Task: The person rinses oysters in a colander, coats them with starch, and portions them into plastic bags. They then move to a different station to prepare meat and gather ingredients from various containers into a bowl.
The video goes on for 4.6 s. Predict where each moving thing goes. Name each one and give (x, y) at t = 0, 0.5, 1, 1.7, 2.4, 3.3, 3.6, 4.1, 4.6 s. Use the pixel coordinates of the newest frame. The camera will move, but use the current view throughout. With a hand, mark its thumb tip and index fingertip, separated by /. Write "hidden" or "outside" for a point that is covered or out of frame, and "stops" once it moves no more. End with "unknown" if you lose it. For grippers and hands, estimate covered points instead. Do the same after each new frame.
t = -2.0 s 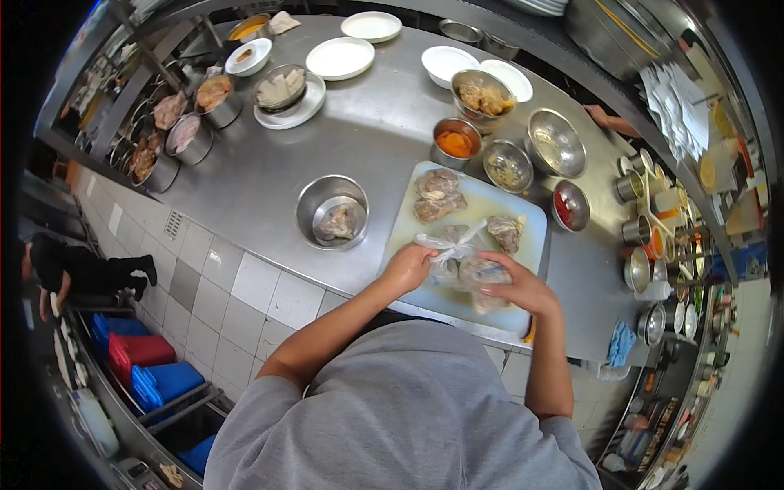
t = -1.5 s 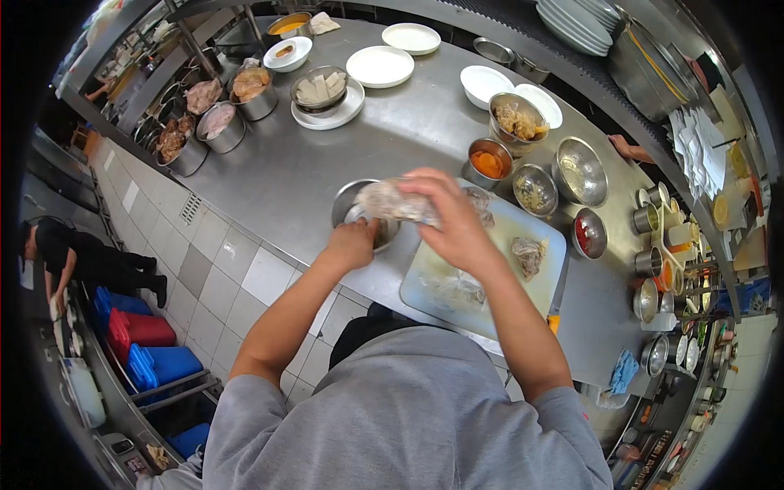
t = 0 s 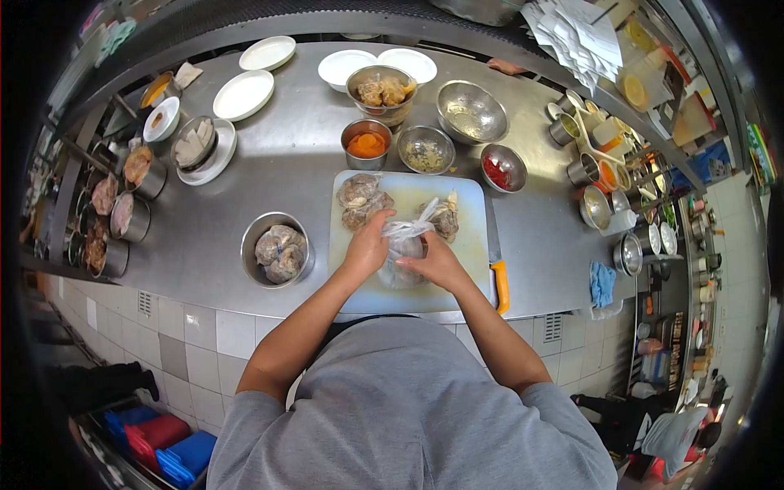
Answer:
clear plastic bag: (403, 251) (379, 268) (291, 279) (291, 279) (367, 277) (357, 287) (340, 280) (347, 283) (295, 277)
bunch of wrapped meat portions: (408, 249) (413, 249) (276, 241) (275, 251) (280, 245) (280, 245) (280, 245) (280, 245) hidden
bunch of wrapped meat portions: hidden (398, 286) (398, 286) hidden hidden (385, 257) (394, 245) (302, 239) (261, 240)
left hand: (382, 237)/(390, 220) (373, 250)/(373, 235) (248, 268)/(240, 252) (253, 252)/(250, 227) (390, 296)/(394, 289) (375, 276)/(368, 277) (355, 279)/(341, 288) (366, 294)/(359, 264) (268, 279)/(266, 263)
right hand: (396, 263)/(410, 234) (409, 262)/(411, 231) (293, 265)/(262, 247) (278, 238)/(277, 230) (402, 281)/(401, 261) (390, 271)/(395, 248) (398, 252)/(402, 237) (321, 241)/(295, 211) (282, 269)/(268, 256)

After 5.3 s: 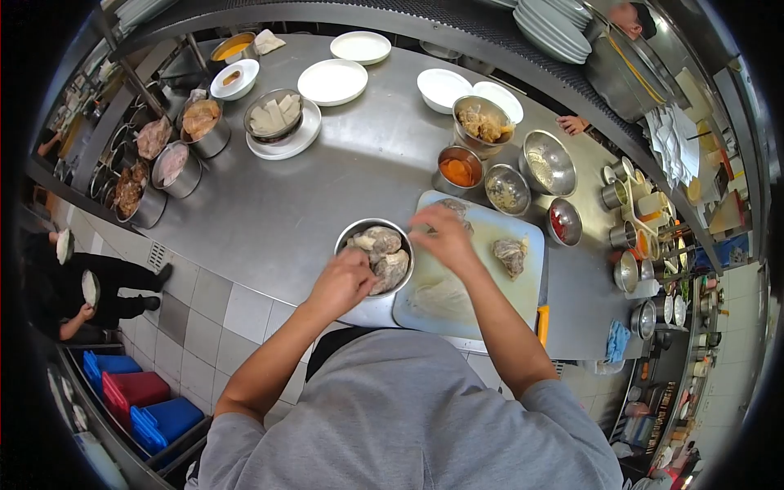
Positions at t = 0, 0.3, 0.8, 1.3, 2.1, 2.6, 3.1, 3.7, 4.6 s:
round steel pot: (374, 257) (378, 257) (377, 257) (376, 261) (370, 266) (370, 259) (375, 272) (374, 280) (360, 274)
plastic-wrapped meat portion: (452, 209) (437, 211) (371, 248) (367, 254) hidden hidden hidden hidden hidden
plastic-wrapped meat portion: (447, 236) (447, 236) (447, 236) (440, 238) (364, 237) (363, 232) (372, 243) hidden hidden
plastic-wrapped meat portion: (510, 255) (510, 255) (510, 255) (510, 255) (510, 255) (510, 255) (508, 251) (394, 278) (363, 277)
left hand: (371, 285)/(374, 273) (380, 251)/(382, 224) (362, 238)/(359, 222) (360, 256)/(348, 238) (361, 256)/(352, 246) (359, 245)/(364, 228) (353, 252)/(341, 242) (379, 298)/(361, 251) (383, 301)/(360, 242)
right hand: (415, 239)/(414, 221) (434, 227)/(441, 201) (377, 305)/(370, 263) (455, 255)/(445, 225) (371, 266)/(374, 213) (367, 268)/(374, 212) (505, 263)/(510, 241) (392, 295)/(396, 254) (364, 256)/(364, 229)

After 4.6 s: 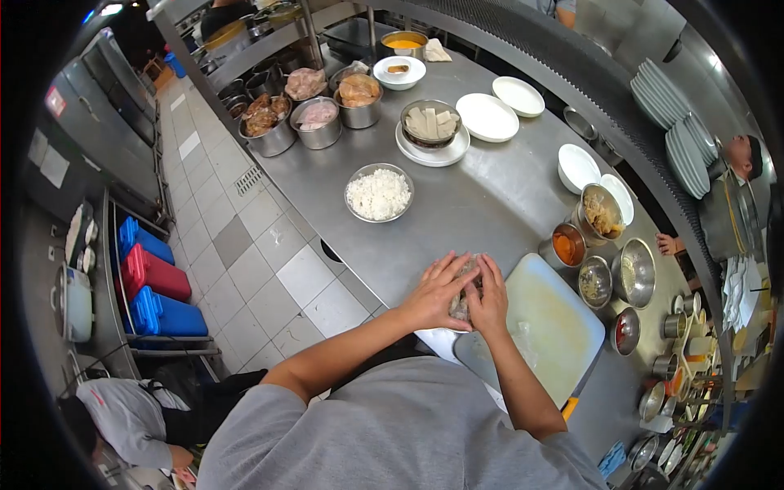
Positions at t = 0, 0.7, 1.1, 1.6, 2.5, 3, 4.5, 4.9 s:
round steel pot: (463, 296) (404, 292) (279, 197) (268, 139) (289, 165) (289, 165) hidden hidden
clear plastic bag: (521, 343) (521, 343) (521, 343) (521, 343) (490, 338) (480, 473) hidden hidden
plastic-wrapped meat portion: (463, 300) (413, 300) (287, 206) (267, 144) hidden hidden hidden hidden
left hand: (467, 328)/(476, 270) (394, 306)/(379, 280) (277, 207)/(277, 199) (283, 164)/(256, 145) (372, 291)/(378, 269) (489, 432)/(491, 431) (619, 471)/(624, 466) (621, 467)/(626, 462)
right hand: (470, 284)/(480, 261) (431, 302)/(452, 282) (308, 213)/(333, 200) (349, 263)/(357, 255) (480, 345)/(523, 339) (483, 486)/(484, 485) (693, 453)/(696, 447) (686, 409)/(688, 405)

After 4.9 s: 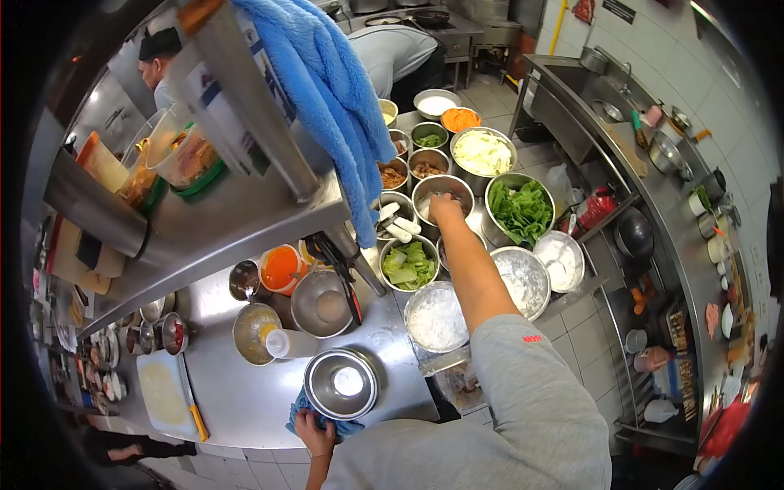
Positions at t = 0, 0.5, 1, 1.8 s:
right hand: (431, 213)/(436, 201) (442, 198)/(438, 194) (442, 198)/(439, 193) (438, 192)/(439, 188)

